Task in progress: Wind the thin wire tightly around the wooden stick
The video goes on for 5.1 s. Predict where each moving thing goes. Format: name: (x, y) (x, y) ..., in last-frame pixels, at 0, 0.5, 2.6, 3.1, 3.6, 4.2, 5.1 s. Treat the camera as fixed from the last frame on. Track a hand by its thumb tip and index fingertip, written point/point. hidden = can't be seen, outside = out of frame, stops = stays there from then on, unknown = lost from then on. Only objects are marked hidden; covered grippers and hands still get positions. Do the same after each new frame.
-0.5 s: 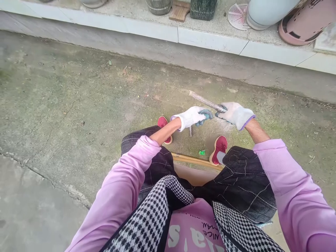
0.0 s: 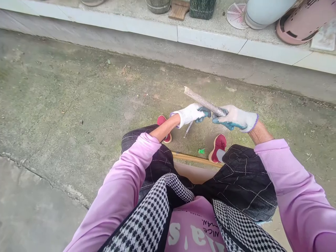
thick wooden stick wrapped with wire: (205, 102) (209, 117) (203, 128) (209, 91) (215, 113) (202, 131) (204, 129)
thin stick spool of wire: (189, 127) hidden hidden (188, 128) (190, 132) (192, 131) (200, 129)
right hand: (211, 123)/(216, 121) (217, 125)/(219, 122) (214, 131)/(219, 131) (221, 107)/(222, 112) (221, 118)/(224, 120) (217, 136)/(219, 135) (216, 133)/(220, 132)

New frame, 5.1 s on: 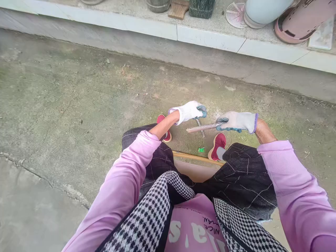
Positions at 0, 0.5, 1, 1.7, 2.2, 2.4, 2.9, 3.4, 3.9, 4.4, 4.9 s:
thick wooden stick wrapped with wire: (204, 127) (207, 96) (213, 116) (204, 130) (209, 93) (202, 128) (210, 98) (207, 129) (207, 97) (213, 105) (204, 131)
thin stick spool of wire: (200, 127) (196, 125) (197, 127) (195, 126) (195, 132) (197, 134) (194, 132) (197, 128) (189, 129) (190, 132) (189, 131)
left hand: (203, 117)/(204, 116) (208, 113)/(210, 112) (203, 118)/(205, 118) (202, 119)/(202, 120) (210, 117)/(210, 115) (204, 118)/(207, 118) (211, 120)/(210, 117) (202, 120)/(202, 122) (205, 115)/(208, 115) (207, 118)/(207, 116) (203, 117)/(206, 117)
right hand: (216, 131)/(220, 130) (216, 110)/(220, 110) (219, 121)/(223, 122) (215, 134)/(218, 132) (217, 107)/(220, 109) (218, 133)/(218, 130) (215, 108)/(222, 110) (218, 132)/(221, 131) (219, 112)/(219, 112) (220, 113)/(224, 113) (216, 135)/(219, 133)

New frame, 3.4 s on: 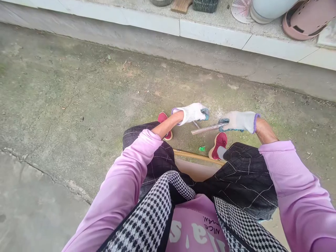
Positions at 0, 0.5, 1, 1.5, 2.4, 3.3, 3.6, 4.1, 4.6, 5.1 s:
thick wooden stick wrapped with wire: (208, 128) (209, 95) (215, 104) (205, 130) (209, 123) (213, 103) (204, 107) (212, 102) (204, 128) (207, 95)
thin stick spool of wire: (198, 127) (190, 127) (191, 130) (190, 130) (186, 133) (179, 131) (179, 131) (178, 130) (186, 126) (189, 125)
left hand: (204, 119)/(203, 120) (206, 113)/(210, 114) (209, 117)/(209, 115) (204, 116)/(208, 116) (203, 118)/(205, 118) (208, 118)/(209, 116) unknown
right hand: (219, 132)/(223, 130) (221, 111)/(221, 111) (222, 112)/(226, 112) (218, 134)/(221, 132) (217, 126)/(223, 125) (220, 111)/(225, 112) (219, 121)/(218, 118) (219, 111)/(223, 111) (216, 131)/(218, 130) (215, 109)/(219, 109)

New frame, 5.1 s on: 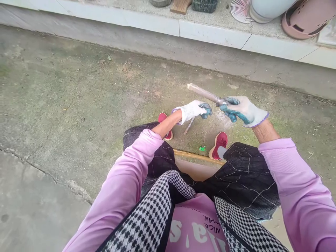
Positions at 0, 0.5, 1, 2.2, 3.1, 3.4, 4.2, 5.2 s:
thick wooden stick wrapped with wire: (207, 94) (215, 108) (204, 112) (212, 112) (203, 98) (208, 99) (215, 73) (195, 83)
thin stick spool of wire: (189, 125) (190, 121) (192, 124) (184, 127) (179, 129) (181, 128) hidden (177, 119)
left hand: (207, 114)/(210, 114) (203, 117)/(208, 116) (206, 112)/(210, 113) (202, 115)/(204, 115) (197, 101)/(197, 103) (204, 98)/(204, 95) unknown
right hand: (215, 109)/(220, 109) (221, 114)/(223, 114) (218, 122)/(217, 119) (217, 116)/(220, 118) (208, 103)/(208, 105) (210, 104)/(210, 106) (196, 98)/(197, 99) (205, 94)/(203, 98)

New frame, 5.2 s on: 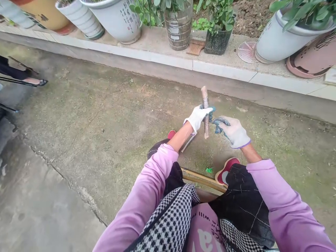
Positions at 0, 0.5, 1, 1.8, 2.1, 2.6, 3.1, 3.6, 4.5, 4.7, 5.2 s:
thin stick spool of wire: (188, 143) (193, 140) (192, 141) (193, 139) (195, 137) (199, 135) (199, 133) (201, 130) (201, 133) (200, 132) (204, 128)
left hand: (217, 108)/(210, 109) (203, 89)/(206, 103) (214, 102)/(211, 107) (217, 106)/(211, 109) (208, 97)/(205, 102) (219, 103)/(212, 109) (213, 107)/(207, 109) (206, 96)/(204, 103) (214, 100)/(209, 103) unknown
right hand: (215, 123)/(213, 126) (216, 118)/(215, 121) (220, 115)/(221, 116) (224, 117)/(222, 119) (209, 119)/(207, 120) (224, 116)/(223, 119) (214, 119)/(212, 122) (207, 118)/(209, 121) (207, 118)/(209, 121) (209, 120)/(209, 123) (215, 114)/(218, 119)

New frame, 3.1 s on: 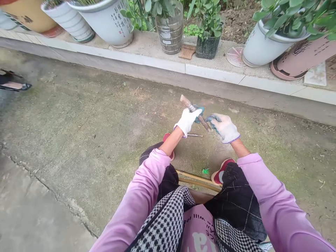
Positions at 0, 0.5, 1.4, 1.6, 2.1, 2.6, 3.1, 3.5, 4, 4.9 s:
thick wooden stick wrapped with wire: (196, 113) (197, 112) (201, 111) (202, 112) (205, 115) (204, 115) (202, 112) (203, 115) (196, 110) (198, 112)
thin stick spool of wire: (193, 135) (195, 132) (195, 135) (194, 135) (197, 130) (197, 131) (198, 128) (200, 129) (200, 129) (202, 130)
left hand: (206, 110)/(200, 111) (199, 99)/(197, 106) (206, 103)/(202, 106) unknown
right hand: (207, 121)/(206, 124) (200, 121)/(202, 123) (200, 121)/(202, 123) (203, 122)/(202, 125) (208, 116)/(211, 121) (215, 116)/(215, 120) (198, 124)/(199, 128) (216, 117)/(215, 119) (197, 129)/(197, 132) (203, 125)/(203, 127)

